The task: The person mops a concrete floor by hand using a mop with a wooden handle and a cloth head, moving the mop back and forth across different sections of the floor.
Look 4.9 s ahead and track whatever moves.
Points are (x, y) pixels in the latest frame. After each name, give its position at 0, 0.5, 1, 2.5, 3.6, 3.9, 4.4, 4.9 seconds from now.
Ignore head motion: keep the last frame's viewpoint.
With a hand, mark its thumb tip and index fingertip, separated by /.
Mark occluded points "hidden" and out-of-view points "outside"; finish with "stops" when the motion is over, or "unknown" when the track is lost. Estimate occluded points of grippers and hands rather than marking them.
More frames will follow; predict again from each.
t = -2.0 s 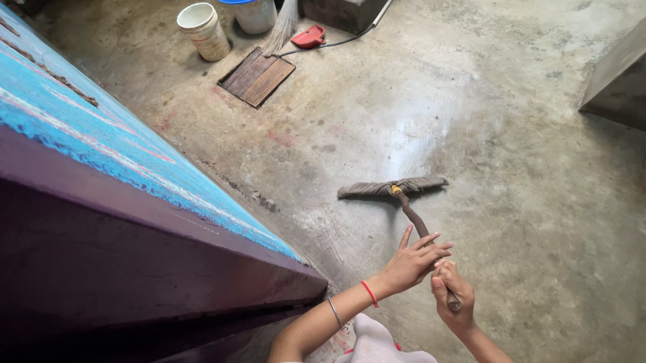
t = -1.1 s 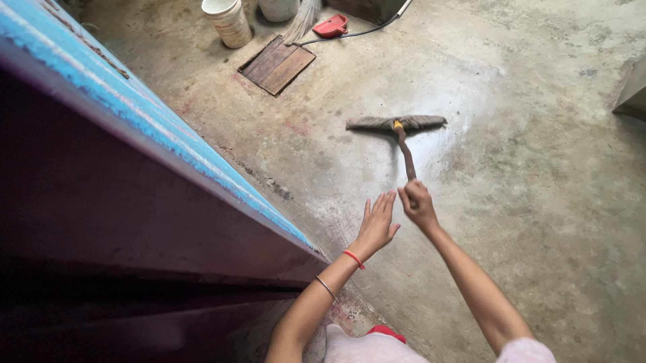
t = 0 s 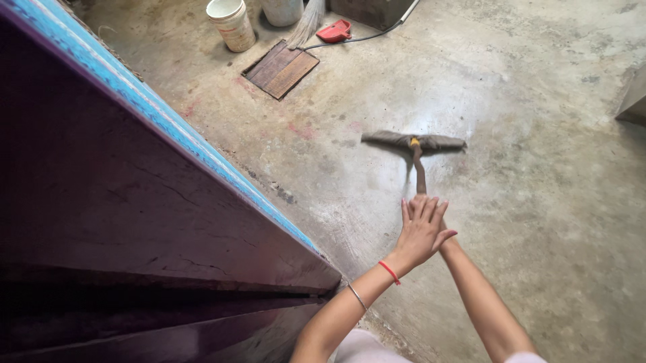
mop with wooden handle and grey cloth head: (417, 150) (420, 149) (440, 213) (450, 229) (474, 203) (490, 239) (515, 194) (532, 177)
left hand: (456, 234)/(447, 203) (442, 234)/(430, 201) (509, 320)/(502, 266) (492, 353)/(496, 295) (501, 288)/(495, 243) outside/(525, 308) (478, 269)/(466, 239) (481, 238)/(482, 222)
right hand: (411, 210)/(412, 202) (417, 215)/(418, 204) (414, 281)/(436, 245) (422, 286)/(430, 260) (443, 258)/(454, 237) (451, 310)/(469, 287) (452, 245)/(457, 241) (481, 219)/(489, 216)

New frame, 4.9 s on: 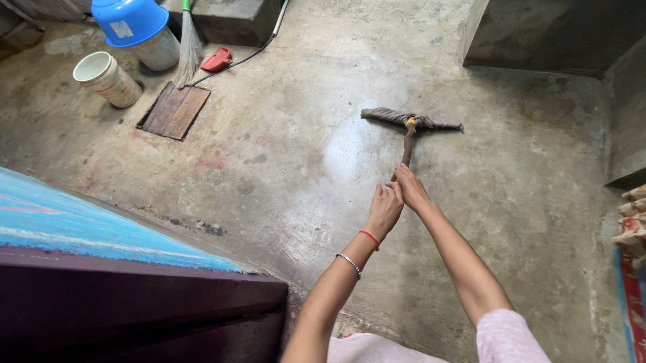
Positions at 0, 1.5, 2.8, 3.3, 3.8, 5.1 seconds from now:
mop with wooden handle and grey cloth head: (411, 130) (420, 158) (468, 248) (477, 205) (474, 194) (511, 217)
left hand: (393, 196)/(389, 182) (410, 233)/(410, 222) outside/(451, 352) (466, 304)/(465, 289) (449, 283)/(453, 269) (501, 319)/(498, 298)
right hand: (388, 180)/(394, 175) (411, 218)/(406, 208) (454, 338)/(444, 315) (467, 268)/(456, 265) (457, 249)/(457, 239) (496, 272)/(489, 280)

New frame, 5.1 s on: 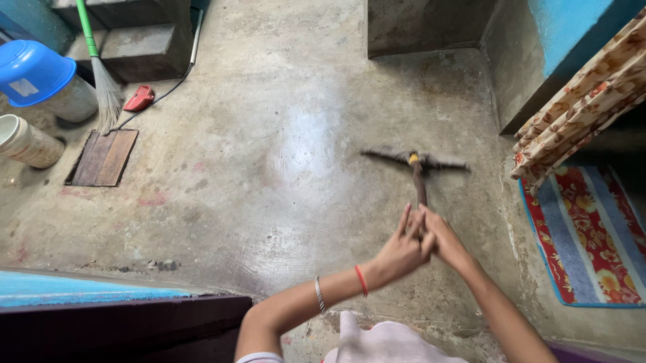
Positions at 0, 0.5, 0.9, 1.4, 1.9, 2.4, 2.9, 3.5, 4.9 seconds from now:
mop with wooden handle and grey cloth head: (417, 167) (420, 188) (432, 131) (410, 182) (387, 161) (374, 154) (351, 180) (341, 144) (312, 174)
left hand: (428, 250)/(421, 234) (440, 307)/(435, 300) (454, 209)/(448, 203) (418, 283)/(413, 269) (399, 263)/(396, 258) (380, 228)/(374, 220) (376, 287)/(372, 283) (350, 202)/(349, 200) (342, 251)/(339, 245)
right hand: (419, 216)/(416, 225) (436, 283)/(421, 268) (434, 193)/(431, 186) (414, 254)/(410, 231) (397, 224)/(384, 238) (372, 209)/(371, 191) (368, 268)/(372, 272) (341, 196)/(338, 173) (332, 226)/(339, 237)

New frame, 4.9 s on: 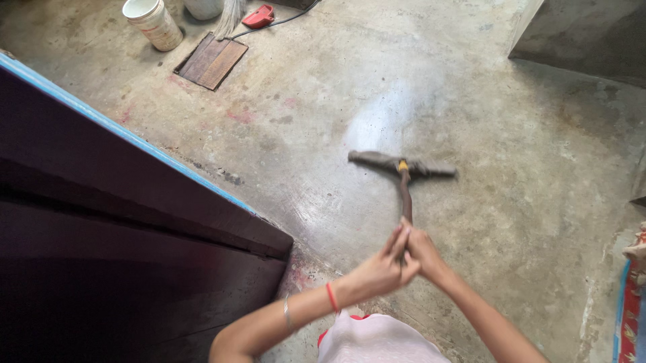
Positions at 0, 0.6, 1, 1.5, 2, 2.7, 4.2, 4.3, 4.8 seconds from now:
mop with wooden handle and grey cloth head: (405, 174) (419, 165) (418, 187) (427, 149) (419, 189) (420, 180) (380, 155) (377, 143) (372, 186)
left hand: (402, 266)/(401, 259) (412, 239)/(412, 234) (415, 281)/(412, 278) (412, 223)/(410, 218) (429, 271)/(416, 258) (447, 278)/(437, 267) (405, 236)/(405, 227) (397, 216)/(397, 211) (406, 275)/(401, 270)
right hand: (399, 234)/(400, 247) (400, 222)/(402, 221) (401, 257)/(406, 261) (399, 206)/(399, 199) (399, 239)/(402, 232) (416, 235)/(420, 233) (384, 216)/(383, 213) (380, 201)/(379, 193) (377, 253)/(373, 243)

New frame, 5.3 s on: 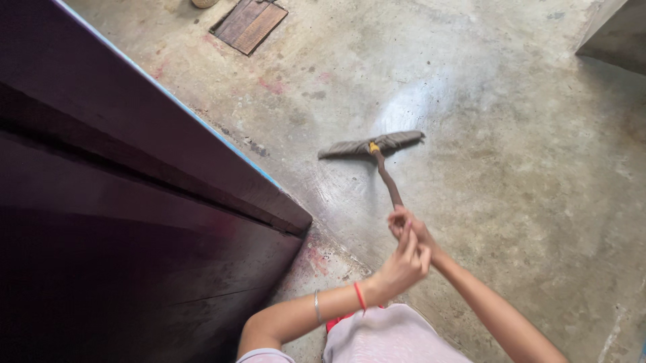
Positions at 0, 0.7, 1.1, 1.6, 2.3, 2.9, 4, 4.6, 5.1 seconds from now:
mop with wooden handle and grey cloth head: (378, 156) (361, 180) (356, 173) (351, 114) (370, 179) (370, 111) (415, 153) (432, 120) (446, 199)
left hand: (414, 256)/(412, 248) (401, 291)/(392, 283) (399, 285)/(389, 286) (385, 171)/(380, 172) (404, 289)/(395, 286) (381, 182)/(378, 183) (392, 266)/(386, 256) (403, 206)/(405, 200) (406, 306)/(406, 302)
right hand: (400, 211)/(389, 217) (375, 259)/(372, 255) (382, 255)/(380, 254) (364, 151)/(364, 150) (381, 251)/(374, 247) (372, 163)/(367, 163) (381, 238)/(375, 233) (403, 182)/(398, 180) (414, 267)/(407, 266)

